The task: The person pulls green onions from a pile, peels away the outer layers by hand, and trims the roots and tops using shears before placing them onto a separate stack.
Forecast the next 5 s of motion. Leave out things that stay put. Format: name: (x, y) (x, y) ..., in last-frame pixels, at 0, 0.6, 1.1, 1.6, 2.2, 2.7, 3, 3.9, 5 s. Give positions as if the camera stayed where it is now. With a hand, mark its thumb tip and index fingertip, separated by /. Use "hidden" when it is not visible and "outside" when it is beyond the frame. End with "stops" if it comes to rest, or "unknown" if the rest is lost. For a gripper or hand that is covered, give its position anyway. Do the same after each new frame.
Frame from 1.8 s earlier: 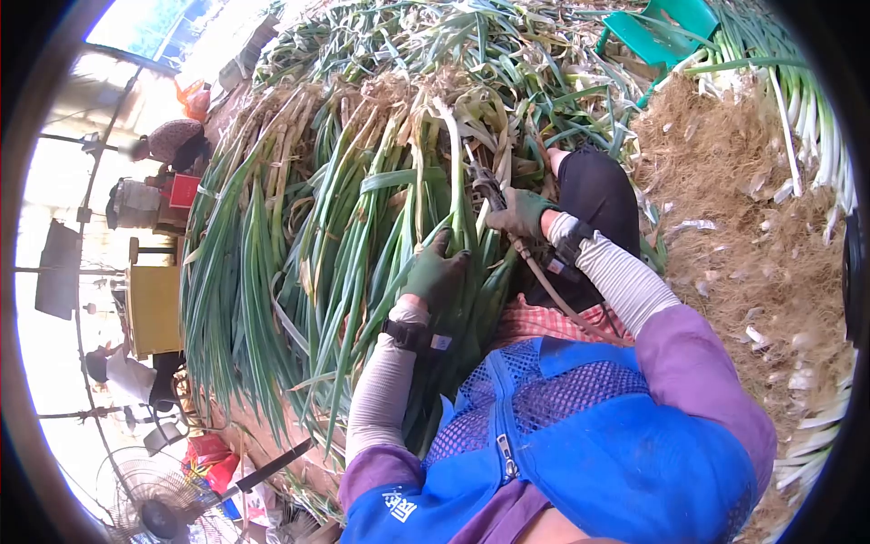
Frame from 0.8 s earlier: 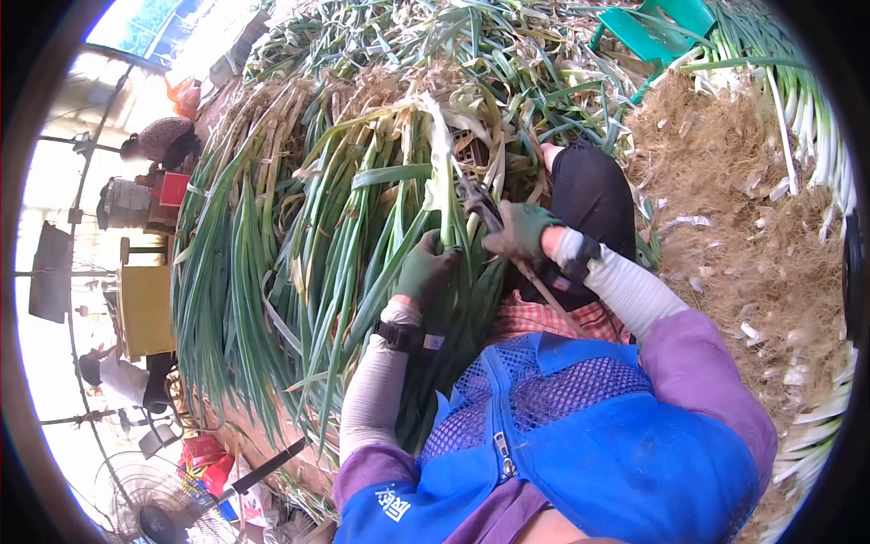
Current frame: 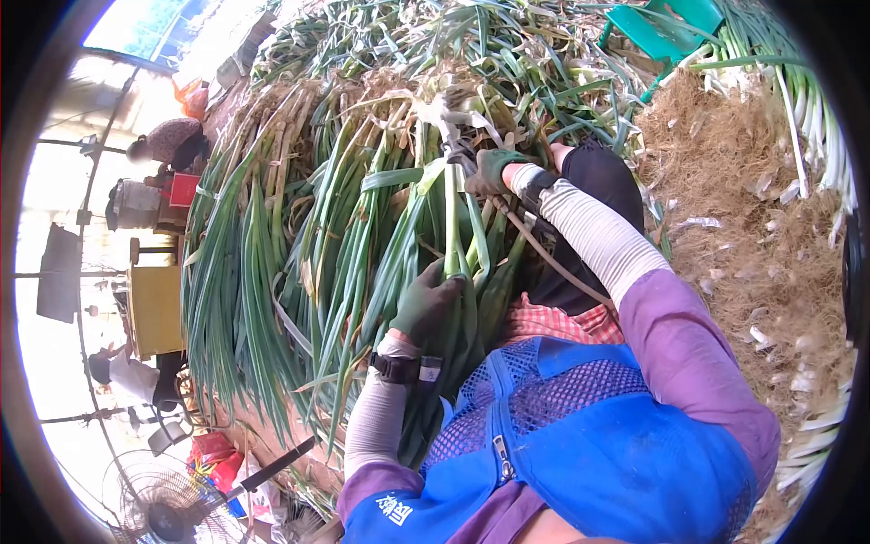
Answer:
metal air-gun peeling tool with hose: (459, 154) (509, 174) (504, 194) (503, 197) (502, 210) (486, 207) (487, 237) (485, 196) (500, 193)
green onion: (454, 261) (505, 279) (487, 247) (487, 247) (487, 247) hidden hidden hidden hidden
green onion: hidden hidden hidden hidden (420, 214) (446, 205) (452, 206) (456, 219) (469, 245)
left hand: (461, 279)/(458, 263) (505, 301)/(494, 293) (449, 253)/(447, 231) (431, 245)/(419, 241) (419, 232)/(412, 229) (453, 237)/(437, 224) (452, 233)/(456, 231) (455, 237)/(458, 235) (459, 273)/(456, 270)
right hand: (471, 187)/(487, 178) (527, 206)/(533, 193) (506, 224)/(524, 223) (505, 231)/(525, 219) (502, 241)/(523, 235) (497, 244)/(510, 237) (500, 282)/(515, 261) (491, 228)/(511, 228) (510, 225)/(524, 212)

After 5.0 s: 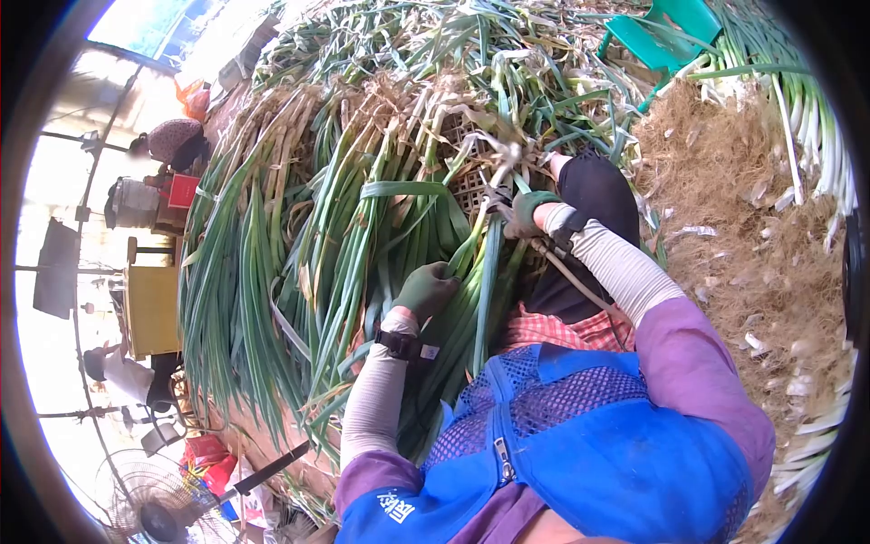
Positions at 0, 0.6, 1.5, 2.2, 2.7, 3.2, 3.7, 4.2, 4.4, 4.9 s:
metal air-gun peeling tool with hose: (498, 201) (496, 233) (495, 225) (494, 228) (494, 257) (491, 266) (457, 174) (449, 153) (446, 164) (473, 168)
green onion: hidden (416, 199) (413, 209) (422, 207) (439, 221) (441, 233) (444, 237) (444, 235) (446, 236) (443, 252)
left hand: (456, 279)/(453, 277) (357, 250)/(349, 244) (411, 225)/(390, 223) (435, 221)/(426, 220) (449, 235)/(435, 227) (453, 248)/(445, 243) (462, 255)/(451, 255) (460, 257)/(451, 255) (458, 257)/(448, 255) (454, 286)/(434, 279)
right hand: (507, 233)/(520, 220) (500, 262)/(518, 250) (499, 258)/(518, 254) (498, 255)/(516, 253) (506, 294)/(520, 277) (509, 312)/(521, 288) (461, 220)/(480, 206) (453, 190)/(466, 175) (456, 194)/(470, 178) (502, 205)/(505, 191)

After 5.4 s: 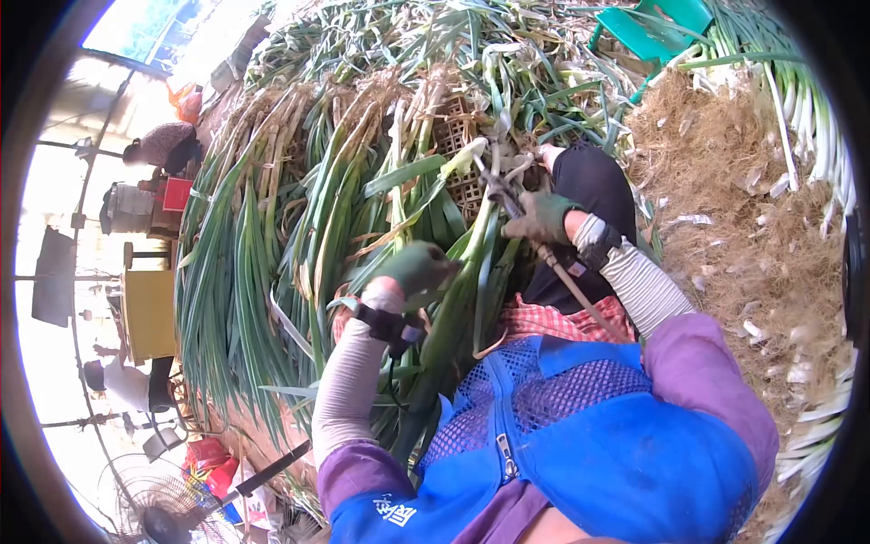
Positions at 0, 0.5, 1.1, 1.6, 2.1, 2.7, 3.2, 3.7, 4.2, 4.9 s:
metal air-gun peeling tool with hose: (503, 194) (491, 227) (471, 235) (456, 222) (435, 178) (426, 159) (434, 182) (623, 147) (658, 240) hidden
green onion: (400, 211) (422, 202) (414, 205) (415, 212) (420, 209) (415, 203) (407, 194) (357, 166) (106, 268) (362, 237)
left hand: (451, 261)/(437, 262) (429, 224)/(419, 223) (418, 210)/(418, 217) (414, 203)/(423, 219) (443, 222)/(439, 224) (437, 220)/(434, 226) (409, 212)/(416, 218) (371, 171)/(367, 175) (111, 256)/(112, 260) (357, 258)/(361, 256)
right hand: (508, 231)/(528, 221) (494, 260)/(512, 255) (493, 280)/(505, 263) (478, 259)/(490, 245) (443, 209)/(460, 195) (432, 181)/(445, 172) (440, 202)/(458, 199) (614, 171)/(619, 161) (645, 273)/(657, 251) (551, 173)/(545, 161)

